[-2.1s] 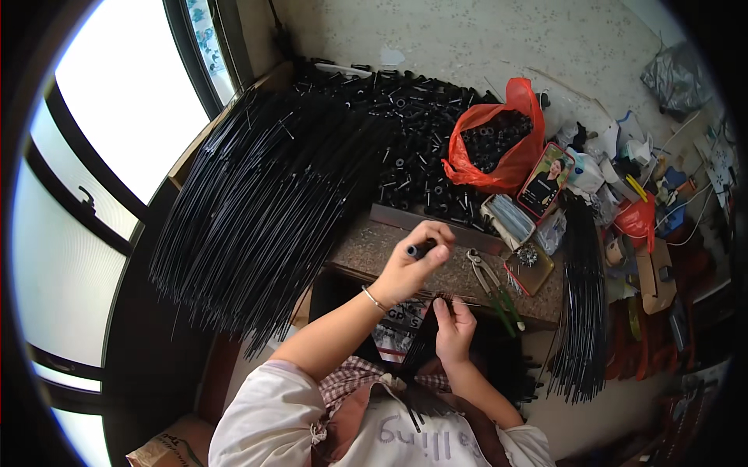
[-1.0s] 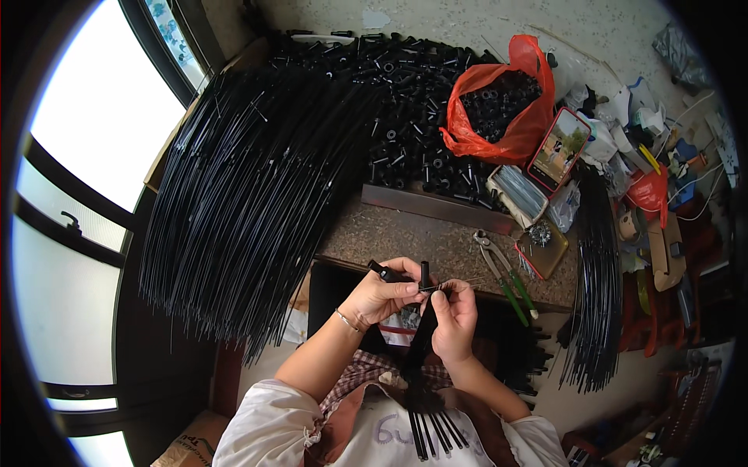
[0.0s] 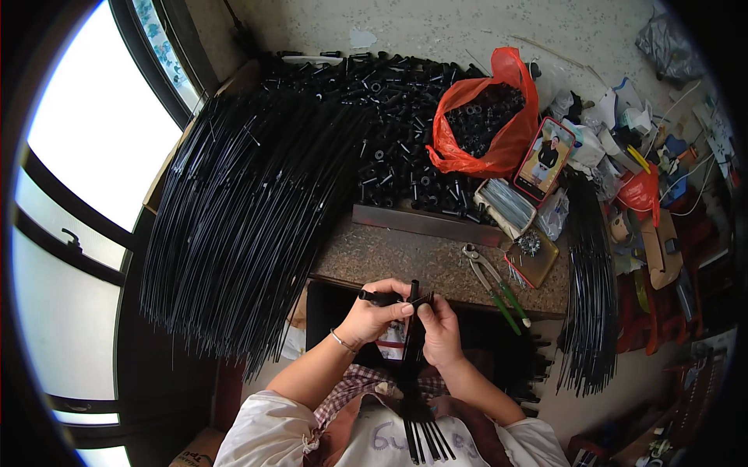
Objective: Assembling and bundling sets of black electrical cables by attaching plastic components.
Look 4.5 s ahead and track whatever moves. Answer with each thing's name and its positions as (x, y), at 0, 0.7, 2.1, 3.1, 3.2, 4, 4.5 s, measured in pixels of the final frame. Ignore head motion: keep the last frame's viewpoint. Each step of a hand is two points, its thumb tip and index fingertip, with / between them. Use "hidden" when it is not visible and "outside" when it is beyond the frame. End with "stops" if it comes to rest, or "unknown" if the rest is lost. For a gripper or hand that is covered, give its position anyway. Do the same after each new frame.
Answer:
bundle of thin black rods: (410, 374) (406, 382) (410, 378) (415, 388) (414, 390) (429, 347) (396, 321)
black plastic sleeve: (374, 298) (367, 299) (411, 278) (456, 306) (456, 301) (459, 300) (420, 296)
black plastic stemmed cap: (415, 293) (397, 319) hidden hidden hidden hidden hidden
left hand: (420, 319)/(419, 303) (398, 336)/(403, 325) (420, 303)/(420, 295) (445, 347)/(448, 322) (450, 350)/(450, 322) (432, 348)/(442, 319) (425, 337)/(424, 307)
right hand: (432, 315)/(430, 313) (419, 335)/(399, 333) (428, 330)/(422, 327) (463, 342)/(447, 322) (460, 342)/(446, 322) (449, 351)/(443, 325) (421, 337)/(425, 325)

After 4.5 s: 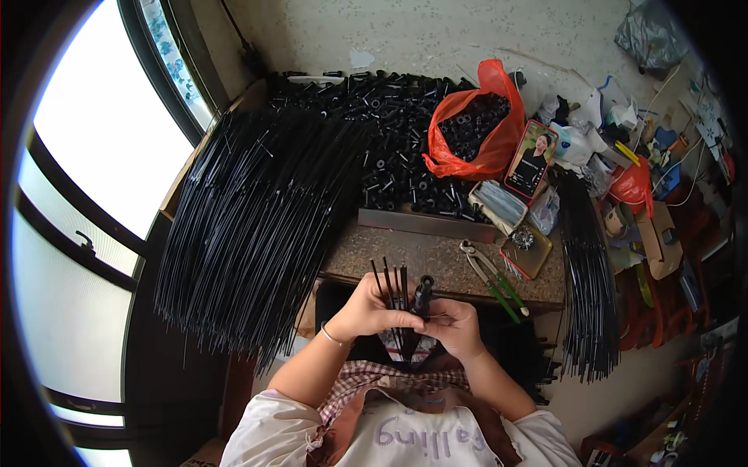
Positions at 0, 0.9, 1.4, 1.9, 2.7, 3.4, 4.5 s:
bundle of thin black rods: (400, 321) (398, 309) (404, 303) (416, 281) (372, 240) (376, 251) (392, 240)
green-handled pincers: (492, 279) (492, 279) (492, 279) (492, 279) (461, 296) (463, 293) (437, 318)
black plastic sleeve: (422, 297) (409, 290) (411, 277) (422, 276) (377, 222) (394, 239) (411, 195)
left hand: (427, 334)/(426, 306) (418, 339)/(421, 313) (428, 320)/(429, 305) (445, 306)/(439, 297) (430, 317)/(394, 209) (438, 330)/(422, 245) (453, 329)/(438, 260)
right hand: (425, 336)/(428, 325) (417, 338)/(427, 323) (421, 318)/(436, 304) (455, 318)/(459, 315) (491, 345)/(502, 335) (475, 340)/(478, 308) (460, 374)/(443, 350)

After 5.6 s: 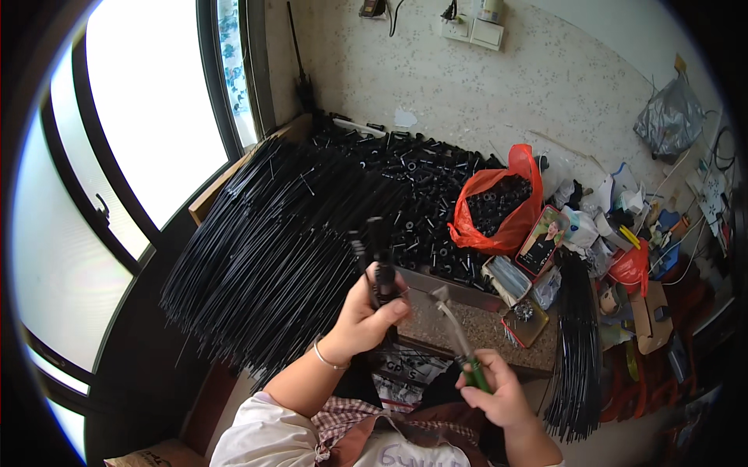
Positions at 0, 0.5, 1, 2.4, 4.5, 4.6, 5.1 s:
bundle of thin black rods: (376, 286) (390, 296) (395, 295) (424, 294) (467, 331) (461, 327) (440, 329)
green-handled pincers: (460, 339) (483, 336) (424, 376) (448, 382) (548, 314) (552, 326) (525, 383)
black plastic sleeve: (385, 281) (402, 285) (411, 294) (447, 290) (484, 330) (478, 325) (453, 331)
left hand: (422, 319)/(415, 297) (415, 345)/(416, 326) (415, 338)/(422, 316) (451, 380)/(454, 312) (502, 375)/(497, 319) (501, 377)/(494, 314) (476, 381)/(475, 320)
right hand: (471, 398)/(473, 373) (510, 380)/(513, 371) (444, 418)/(432, 406) (467, 428)/(444, 431) (493, 358)/(507, 349) (488, 364)/(503, 353) (455, 368)/(477, 358)

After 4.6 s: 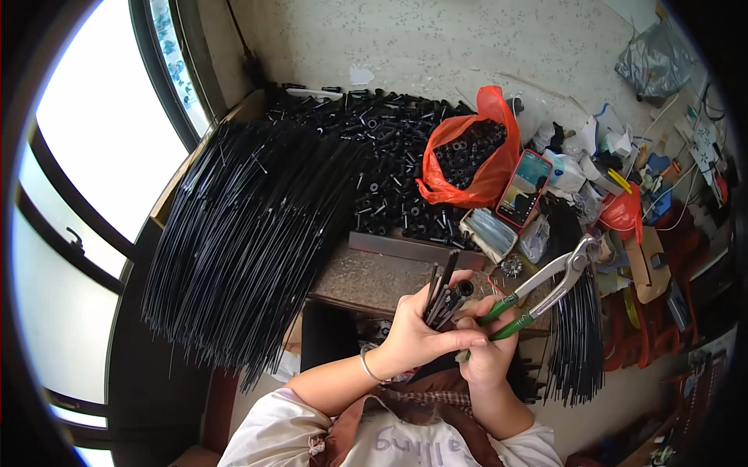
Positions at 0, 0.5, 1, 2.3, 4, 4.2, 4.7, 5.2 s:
bundle of thin black rods: (439, 298) (416, 304) (379, 277) (365, 288) (472, 339) (439, 345) (444, 326) (445, 328)
green-handled pincers: (540, 290) (516, 355) (431, 352) (432, 346) (469, 293) stops
black plastic sleeve: (458, 294) (430, 304) (392, 274) (377, 288) hidden hidden hidden hidden
left hand: (490, 348)/(474, 280) (463, 356)/(454, 289) (427, 343)/(424, 278) (434, 346)/(420, 311) (409, 354)/(420, 375) (427, 355)/(409, 356) (462, 326)/(438, 331) (453, 211)/(452, 207)
right hand: (473, 336)/(489, 321) (438, 344)/(460, 331) (449, 390)/(441, 379) (446, 375)/(447, 346) (588, 322)/(566, 304) (488, 339)/(489, 322) (476, 321)/(478, 312) (494, 300)/(489, 299)

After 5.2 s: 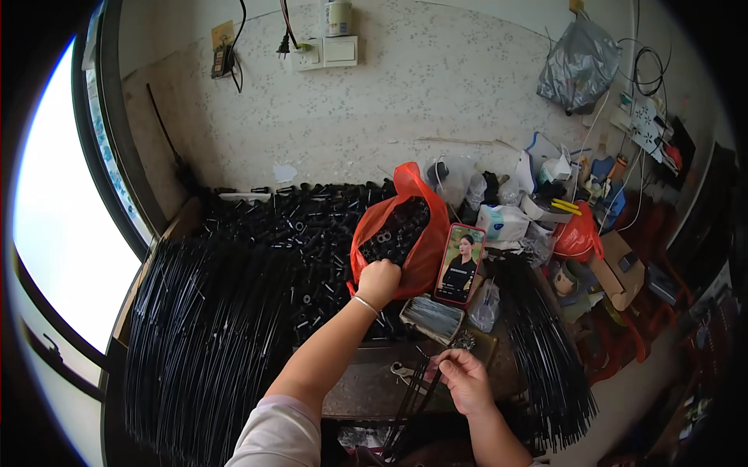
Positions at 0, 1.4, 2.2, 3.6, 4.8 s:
bundle of thin black rods: (409, 409) (364, 445) (388, 434) (358, 447) (319, 411)
green-handled pincers: (417, 382) (417, 382) (417, 382) (417, 382) (406, 398)
short black plastic hub: hidden (383, 418) (399, 386) (355, 433) (320, 395)
left hand: (399, 288)/(397, 284) (376, 425)/(384, 423) (399, 407)/(395, 401) (365, 454)/(379, 440) (317, 382)/(356, 370)
right hand: (452, 372)/(447, 372) (408, 435)/(408, 415) (417, 405)/(418, 383) (399, 440)/(403, 424) (436, 453)/(444, 439)

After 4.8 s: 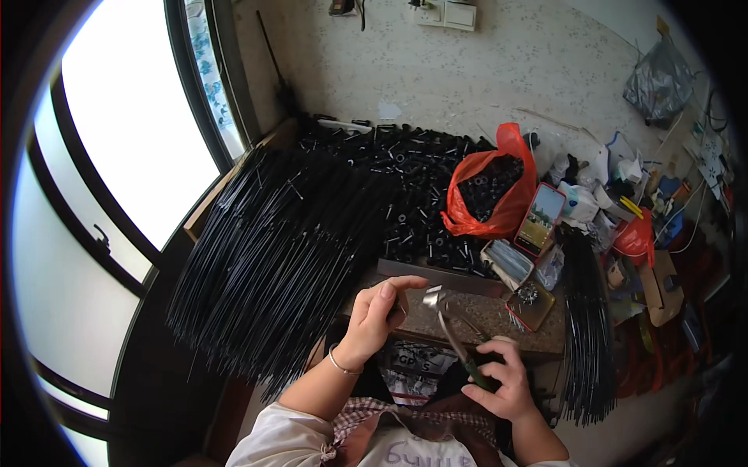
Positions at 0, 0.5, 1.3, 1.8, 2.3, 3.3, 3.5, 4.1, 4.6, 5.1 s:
bundle of thin black rods: (388, 327) (388, 341) (400, 327) (404, 328) (413, 336) (404, 343) (413, 350) (429, 358) (444, 365) (450, 363)
green-handled pincers: (463, 340) (444, 377) (472, 342) (473, 346) (453, 369) (506, 307) (540, 281) (569, 343) (552, 347) (550, 337)
short black plastic hub: (394, 311) (396, 311) (401, 311) (404, 313) (413, 321) (403, 332) (414, 340) (432, 347) (449, 353) (453, 351)
left hand: (399, 295)/(431, 295) (404, 310)/(436, 307) (460, 360)/(443, 306) (460, 364)/(445, 313) (461, 342)/(449, 325) (445, 359)/(439, 335) (453, 367)/(452, 343) (500, 410)/(497, 338) (493, 382)/(481, 332) (499, 381)/(483, 316)
right hand: (476, 401)/(486, 388) (499, 401)/(487, 420) (483, 381)/(492, 352) (503, 354)/(516, 336) (469, 414)/(450, 391) (522, 329)/(525, 319) (530, 314)/(536, 311) (509, 352)/(527, 346) (472, 372)/(495, 357) (476, 373)/(495, 357)

